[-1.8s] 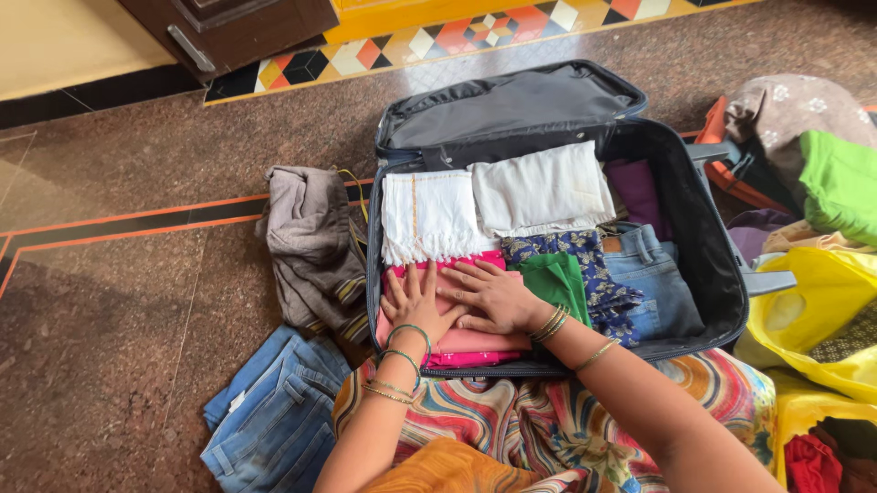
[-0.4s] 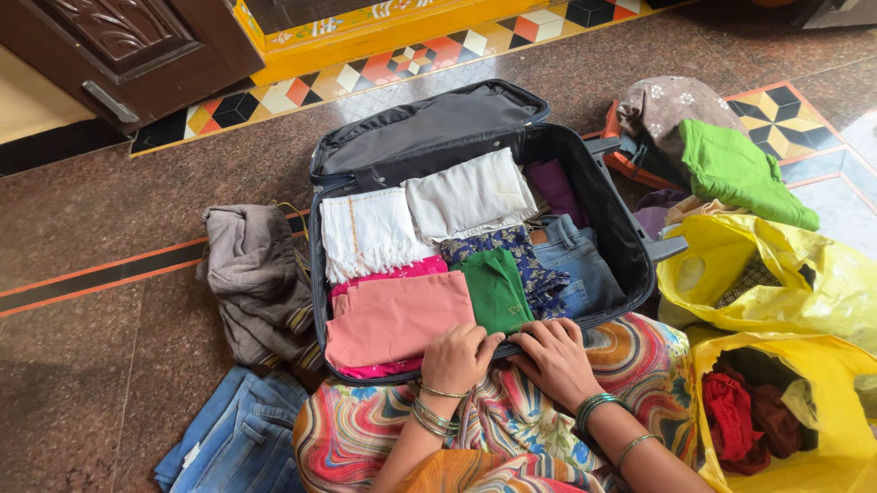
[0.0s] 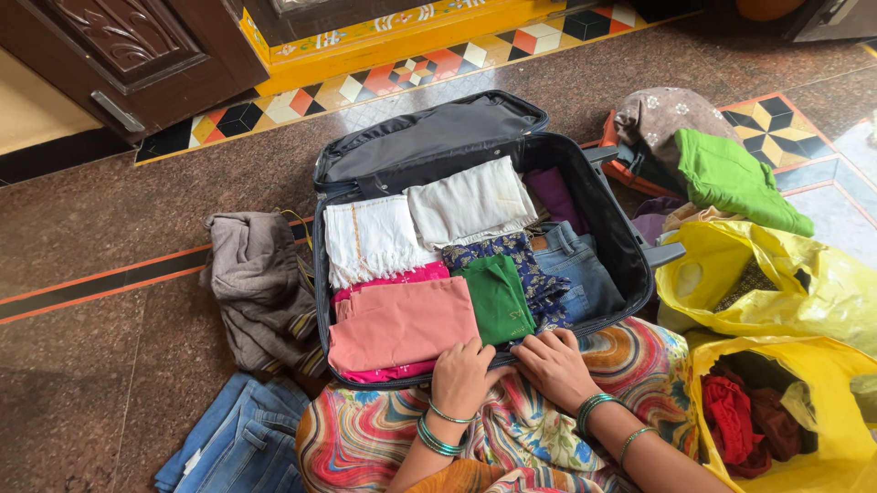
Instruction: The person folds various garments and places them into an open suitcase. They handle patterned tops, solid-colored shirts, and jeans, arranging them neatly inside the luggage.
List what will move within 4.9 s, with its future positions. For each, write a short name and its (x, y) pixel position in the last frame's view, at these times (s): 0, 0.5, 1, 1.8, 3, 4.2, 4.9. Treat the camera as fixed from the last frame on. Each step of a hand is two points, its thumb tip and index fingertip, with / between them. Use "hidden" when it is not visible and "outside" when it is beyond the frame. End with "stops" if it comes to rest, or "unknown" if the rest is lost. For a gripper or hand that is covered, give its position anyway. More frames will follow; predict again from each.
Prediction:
deep yellow plastic bag with red clothes: (785, 408) (785, 408) (785, 408) (785, 408) (785, 408) (785, 427) (783, 441)
right hand: (517, 367)/(515, 348) (515, 366)/(509, 349) (513, 365)/(508, 348) (512, 364)/(508, 348) (624, 426)/(623, 412) (741, 403)/(765, 394) (839, 389)/(875, 362)

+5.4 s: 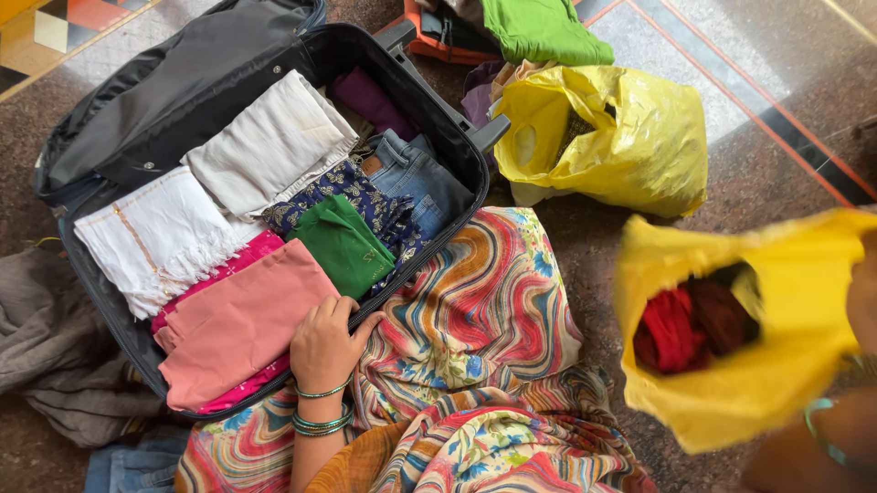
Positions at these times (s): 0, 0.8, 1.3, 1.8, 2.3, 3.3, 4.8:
deep yellow plastic bag with red clothes: (733, 322) (623, 348) (623, 348) (623, 348) (658, 341) (637, 343) (523, 470)
light yellow plastic bag with dark clothes: (603, 140) (612, 138) (654, 127) (571, 215) (570, 213) (570, 213) (593, 206)
brown and white patterned blouse: (575, 130) (575, 130) (575, 130) (575, 130) (575, 130) (575, 130) (594, 206)
right hand: (776, 255)/(772, 232) (545, 175)/(546, 164) (654, 175)/(641, 170) (585, 316)/(565, 286) (704, 302)/(685, 323) (692, 324)/(671, 336) (602, 202)/(604, 184)

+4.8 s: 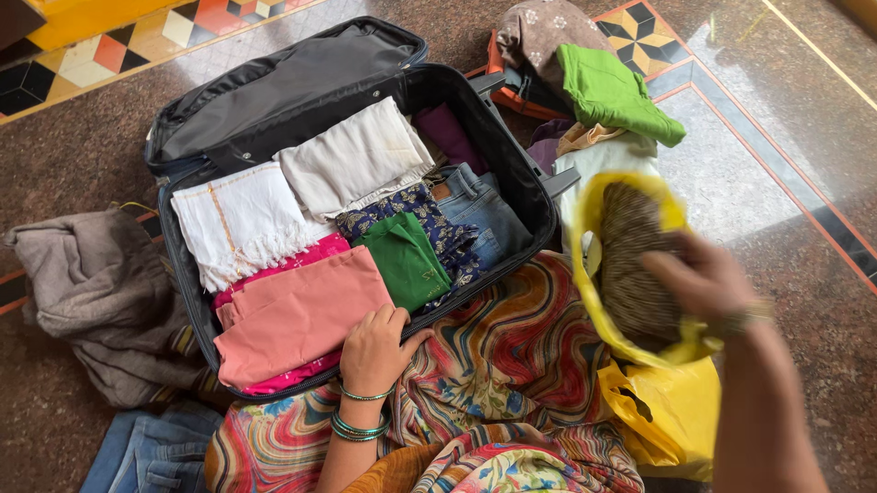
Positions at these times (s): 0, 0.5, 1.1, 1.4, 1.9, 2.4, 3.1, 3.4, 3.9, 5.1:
brown and white patterned blouse: (637, 267) (613, 319) (598, 320) (477, 289) (384, 303) (409, 299) (404, 305) (394, 305) (402, 296) (377, 307)
left hand: (431, 332)/(402, 326) (433, 337)/(406, 329) (434, 336)/(408, 328) (400, 325)/(389, 317) (318, 325)/(336, 317) (314, 363)/(320, 342) (305, 338)/(275, 332) (332, 348)/(300, 359) (338, 362)/(325, 360) (284, 381)/(279, 392)
right hand: (650, 263)/(652, 248) (715, 249)/(724, 244) (542, 297)/(548, 258) (517, 299)/(460, 267) (364, 303)/(356, 283) (366, 289)/(339, 272) (387, 316)/(380, 291) (355, 345)/(344, 323) (359, 331)/(354, 323) (319, 280)/(311, 270)

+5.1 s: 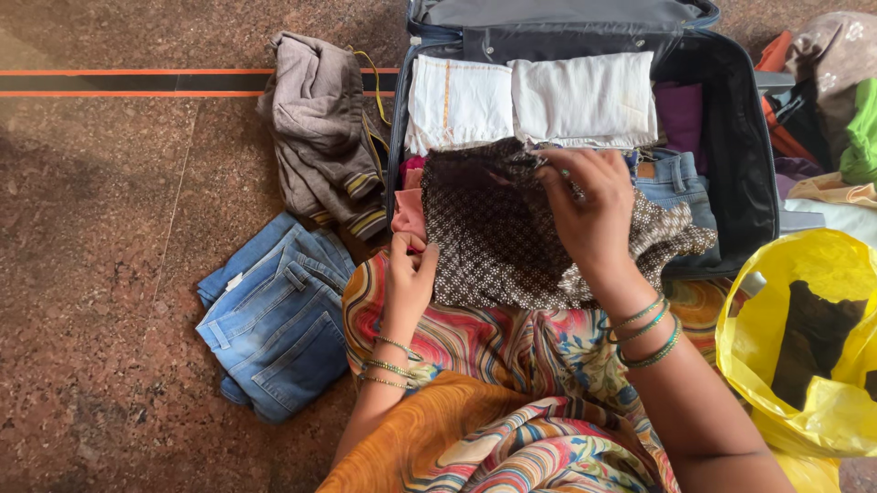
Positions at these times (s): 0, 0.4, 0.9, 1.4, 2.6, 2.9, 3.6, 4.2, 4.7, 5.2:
light yellow plastic bag with dark clothes: (804, 340) (804, 340) (804, 340) (804, 340) (804, 340) (804, 340) (804, 340) (804, 340) (865, 365) (816, 354)
brown and white patterned blouse: (534, 233) (542, 233) (550, 221) (554, 222) (547, 227) (489, 227) (554, 195) (501, 232) (497, 227) (478, 236)
left hand: (436, 245)/(426, 252) (449, 316)/(440, 279) (476, 280)/(469, 257) (468, 276)/(463, 261) (480, 276)/(468, 254) (404, 242)/(386, 233) (384, 160)/(362, 147) (407, 294)/(394, 279) (398, 292)/(389, 275) (400, 299)/(392, 279)
right hand: (543, 170)/(544, 156) (528, 205)/(532, 192) (490, 256)/(498, 246) (510, 242)/(515, 234) (490, 281)/(486, 263) (591, 287)/(592, 248) (746, 200)/(751, 182) (665, 323)/(666, 285) (748, 300)/(762, 303) (539, 196)/(538, 181)

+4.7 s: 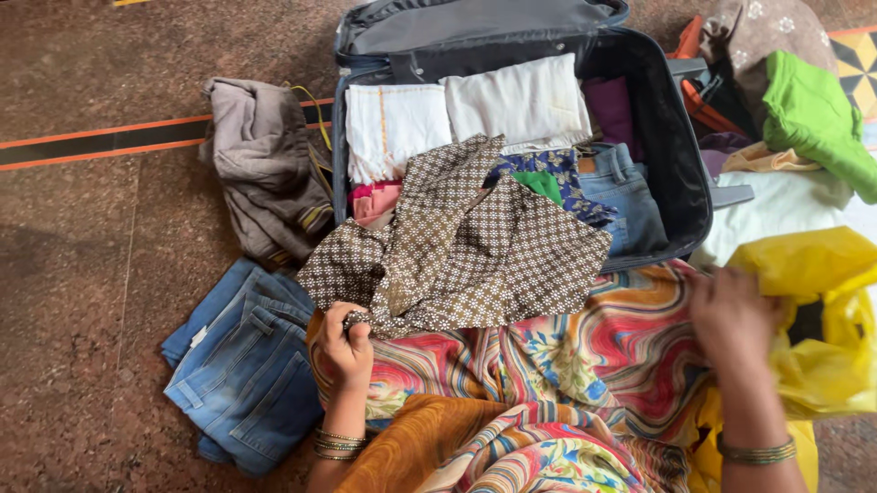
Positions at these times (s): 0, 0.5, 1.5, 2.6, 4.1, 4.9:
light yellow plastic bag with dark clothes: (811, 322) (761, 316) stops
brown and white patterned blouse: (455, 246) (438, 258) (456, 252) (465, 253) stops
left hand: (367, 325)/(359, 309) (370, 332)/(361, 313) (336, 308)/(337, 302) (338, 301)/(338, 295) (334, 299)/(334, 292) (332, 294)/(334, 290)
right hand: (699, 279)/(712, 280) (487, 212)/(484, 199) (594, 271)/(584, 266) (570, 293)/(575, 270) (579, 279)/(579, 273) (559, 307)/(561, 290)

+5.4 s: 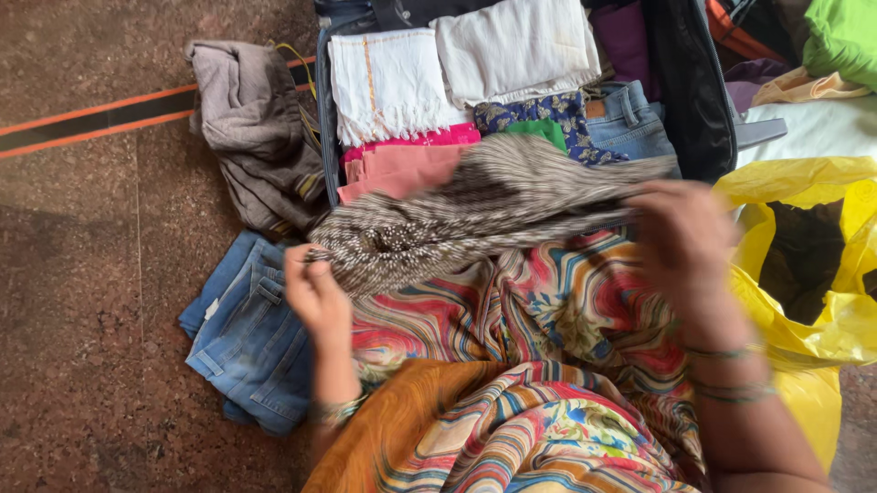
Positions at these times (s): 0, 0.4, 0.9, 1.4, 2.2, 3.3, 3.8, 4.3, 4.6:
brown and white patterned blouse: (486, 212) (535, 320) (524, 305) (471, 284) (482, 226) (450, 210) stops
left hand: (315, 260)/(320, 253) (239, 280)/(231, 260) (280, 367)/(264, 333) (278, 254)/(256, 228) (461, 317)/(465, 248) (452, 258)/(457, 244) (439, 250)/(443, 232) (440, 248)/(444, 232) (431, 268)/(439, 257)
right hand: (651, 213)/(651, 205) (816, 249)/(812, 251) (795, 248)/(784, 238) (757, 170)/(761, 146) (538, 348)/(516, 330) (563, 211)/(558, 205) (567, 236)/(576, 198) (576, 215)/(580, 207) (579, 209)/(581, 197)

